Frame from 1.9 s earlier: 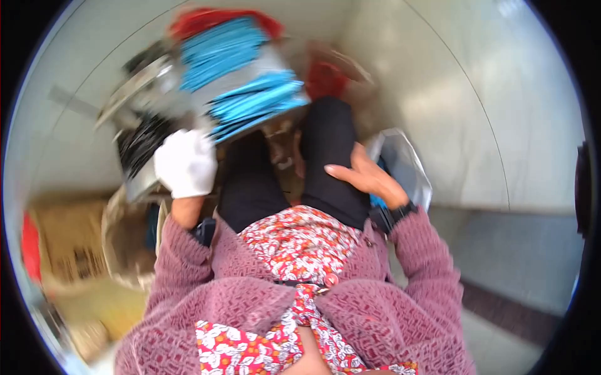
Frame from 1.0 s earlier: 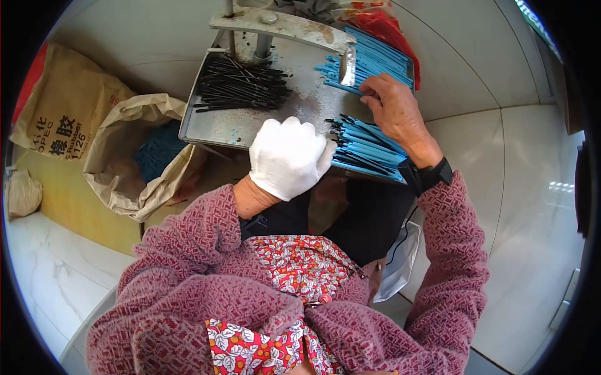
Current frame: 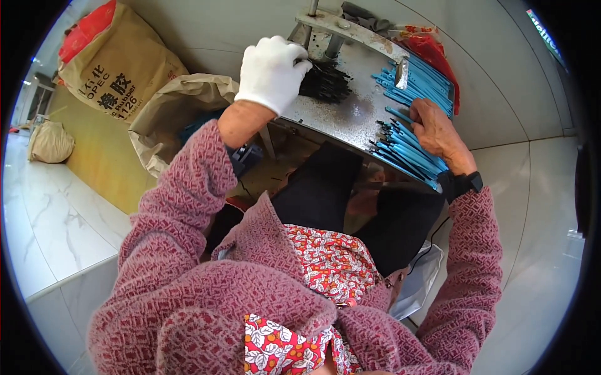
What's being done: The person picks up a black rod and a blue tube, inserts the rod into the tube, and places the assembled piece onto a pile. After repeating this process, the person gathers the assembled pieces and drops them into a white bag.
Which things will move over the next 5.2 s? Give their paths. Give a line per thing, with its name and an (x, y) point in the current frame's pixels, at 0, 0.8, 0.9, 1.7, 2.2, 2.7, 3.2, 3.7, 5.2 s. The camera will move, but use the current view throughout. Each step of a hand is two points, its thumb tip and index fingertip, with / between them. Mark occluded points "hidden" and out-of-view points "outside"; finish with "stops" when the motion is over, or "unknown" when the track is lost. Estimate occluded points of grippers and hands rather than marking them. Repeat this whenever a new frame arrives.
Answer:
blue tube: (409, 120) (411, 110) (414, 116) (397, 128) (385, 133) (345, 116) (394, 125) (374, 107) (407, 115)
black rod: hidden (315, 53) (329, 66) (361, 87) (316, 108) (303, 143) (311, 145) (308, 156) (374, 95)
left hand: (309, 65)/(301, 58) (320, 51)/(314, 49) (334, 64)/(330, 62) (366, 78)/(368, 80) (325, 86)/(332, 92) (304, 138)/(312, 145) (311, 142)/(318, 145) (310, 150)/(316, 154) (385, 88)/(384, 88)
right hand: (419, 122)/(420, 114) (421, 118)/(415, 108) (421, 118)/(415, 108) (395, 133)/(389, 133) (373, 134)/(371, 132) (331, 118)/(328, 114) (379, 120)/(376, 119) (361, 101)/(360, 98) (408, 109)/(398, 115)

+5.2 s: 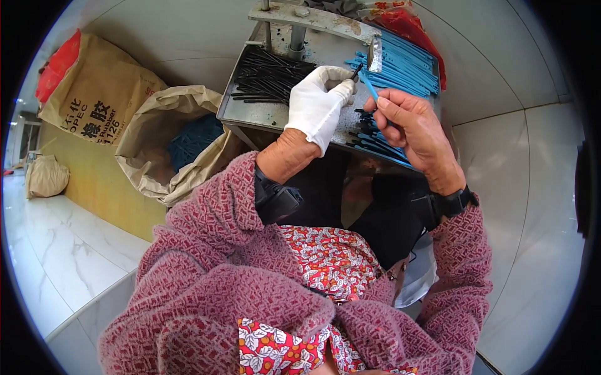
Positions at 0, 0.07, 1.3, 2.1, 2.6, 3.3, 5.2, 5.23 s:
blue tube: (381, 105) (382, 105) (387, 102) (369, 94) (396, 103) (396, 109) hidden hidden
black rod: (342, 88) (345, 88) (375, 104) (363, 94) (390, 101) (390, 105) hidden hidden
blue tube: hidden hidden hidden hidden hidden (391, 85) (369, 117) (368, 114)
black rod: hidden hidden hidden hidden hidden (293, 63) (311, 80) (313, 80)
left hand: (351, 79)/(351, 79) (350, 76)/(354, 81) (359, 75)/(363, 90) (260, 71)/(264, 62) (279, 63)/(281, 59) (296, 74)/(304, 61) (314, 89)/(319, 82) (316, 88)/(321, 80)
right hand: (380, 100)/(369, 107) (381, 100)/(370, 107) (377, 86)/(368, 90) (377, 90)/(364, 84) (403, 95)/(396, 91) (397, 84)/(394, 77) (368, 123)/(357, 110) (367, 119)/(355, 108)

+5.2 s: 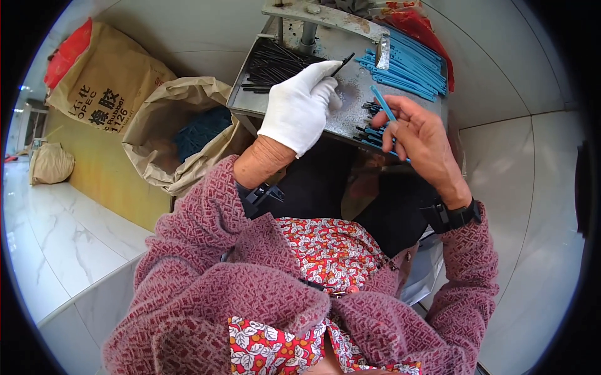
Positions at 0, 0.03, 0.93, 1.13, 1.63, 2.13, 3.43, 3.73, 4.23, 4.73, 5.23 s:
blue tube: (392, 118) (390, 116) (389, 100) (391, 99) (403, 97) (399, 99) (401, 116) stops
black rod: (331, 76) (332, 76) (352, 82) (355, 82) (369, 73) (382, 101) (395, 115) (395, 109) (396, 111) (396, 111) hidden
black rod: hidden hidden hidden hidden hidden hidden hidden hidden (298, 115) (309, 109) (329, 99)
left hand: (334, 85)/(337, 78) (336, 84)/(340, 76) (358, 73)/(362, 69) (357, 62)/(365, 76) (359, 45)/(370, 71) (349, 81)/(345, 78) (293, 90)/(302, 80) (303, 100)/(306, 96) (288, 106)/(287, 98) (306, 106)/(304, 101) (329, 102)/(334, 93)
right hand: (390, 124)/(378, 110) (389, 120)/(377, 108) (384, 91)/(373, 95) (386, 89)/(375, 94) (386, 82)/(379, 93) (384, 83)/(374, 87) (419, 118)/(404, 104) (419, 111)/(404, 100) (415, 114)/(402, 105) (422, 111)/(409, 102) (425, 88)/(423, 82)

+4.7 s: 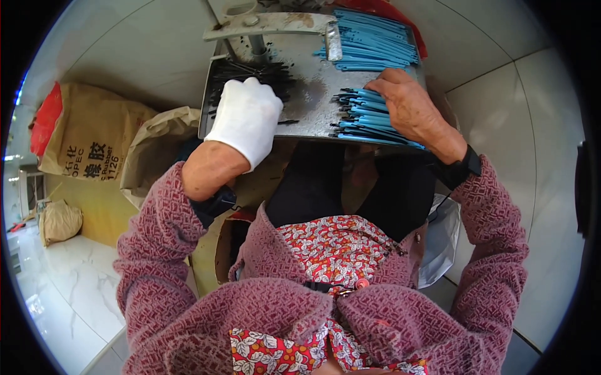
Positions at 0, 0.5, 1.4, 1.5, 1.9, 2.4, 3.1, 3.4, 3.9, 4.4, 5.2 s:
blue tube: hidden (377, 64) (367, 74) (365, 82) (344, 91) (349, 88) (349, 77) (346, 81) (375, 72) (376, 93) (373, 97)
black rod: (270, 123) (281, 111) (298, 84) (295, 82) (299, 85) (305, 79) (311, 68) (308, 67) (371, 77) (371, 93) (363, 99)
left hand: (266, 121)/(263, 117) (283, 113)/(285, 104) (293, 88)/(297, 83) (296, 84)/(300, 80) (298, 81)/(304, 77) (297, 58)/(316, 76) (296, 43)/(316, 64) (291, 44)/(317, 65) (278, 96)/(284, 94) (253, 116)/(255, 109) (228, 126)/(227, 117)
right hand: (387, 92)/(371, 86) (386, 66)/(383, 60) (372, 73)/(368, 62) (363, 81)/(359, 72) (337, 88)/(328, 90) (340, 82)/(332, 88) (338, 68)/(337, 82) (330, 72)/(329, 83) (373, 71)/(367, 67) (393, 87)/(380, 84) (378, 83)/(373, 77)

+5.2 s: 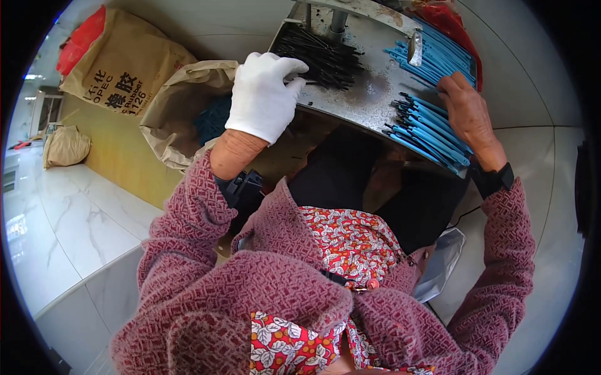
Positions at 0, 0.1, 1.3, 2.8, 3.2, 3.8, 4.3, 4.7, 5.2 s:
blue tube: (438, 88) (439, 87) (430, 150) (427, 86) (418, 82) (441, 105) (451, 106) (451, 106) hidden
black rod: (291, 80) (291, 79) (308, 51) (394, 61) (410, 87) (438, 102) (445, 102) (445, 102) hidden
black rod: hidden hidden hidden hidden hidden hidden (332, 57) (352, 61) (361, 64)
left hand: (302, 80)/(305, 72) (300, 80)/(302, 69) (320, 50)/(321, 45) (397, 35)/(405, 64) (398, 69)/(396, 74) (323, 61)/(323, 57) (340, 65)/(343, 58) (355, 67)/(355, 59) (366, 65)/(365, 60)
right hand: (447, 95)/(445, 89) (448, 93)/(446, 87) (434, 158)/(427, 134) (425, 79)/(416, 88) (421, 76)/(412, 81) (459, 105)/(448, 96) (448, 83)/(450, 74) (447, 88)/(450, 81) (450, 90)/(448, 82)

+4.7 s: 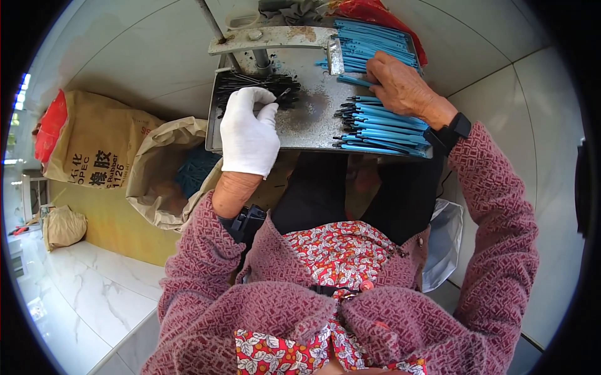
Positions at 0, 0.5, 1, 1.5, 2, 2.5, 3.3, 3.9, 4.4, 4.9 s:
blue tube: (370, 85) (367, 89) (336, 104) (348, 93) (348, 102) (377, 112) (373, 104) hidden hidden hidden
black rod: (268, 104) (277, 102) (291, 100) (303, 89) (306, 92) (366, 114) (366, 103) hidden hidden hidden
blue tube: hidden hidden hidden hidden hidden (351, 93) (358, 86) (344, 99) (328, 110) (345, 101)
black rod: hidden hidden hidden hidden hidden hidden (235, 111) (267, 111) (287, 102) (305, 90)
left hand: (271, 108)/(268, 101) (280, 103)/(280, 96) (296, 96)/(295, 90) (295, 68)/(311, 88) (301, 78)/(316, 94) (243, 118)/(242, 113) (243, 113)/(241, 110) (271, 110)/(270, 99) (288, 95)/(292, 93) (296, 71)/(312, 90)
right hand: (375, 85)/(376, 77) (368, 91)/(364, 83) (332, 110)/(323, 116) (339, 97)/(334, 105) (332, 102)/(324, 106) (378, 106)/(373, 102) (366, 85)/(363, 77) (345, 101)/(344, 93) (331, 111)/(328, 111) (342, 99)/(339, 112)

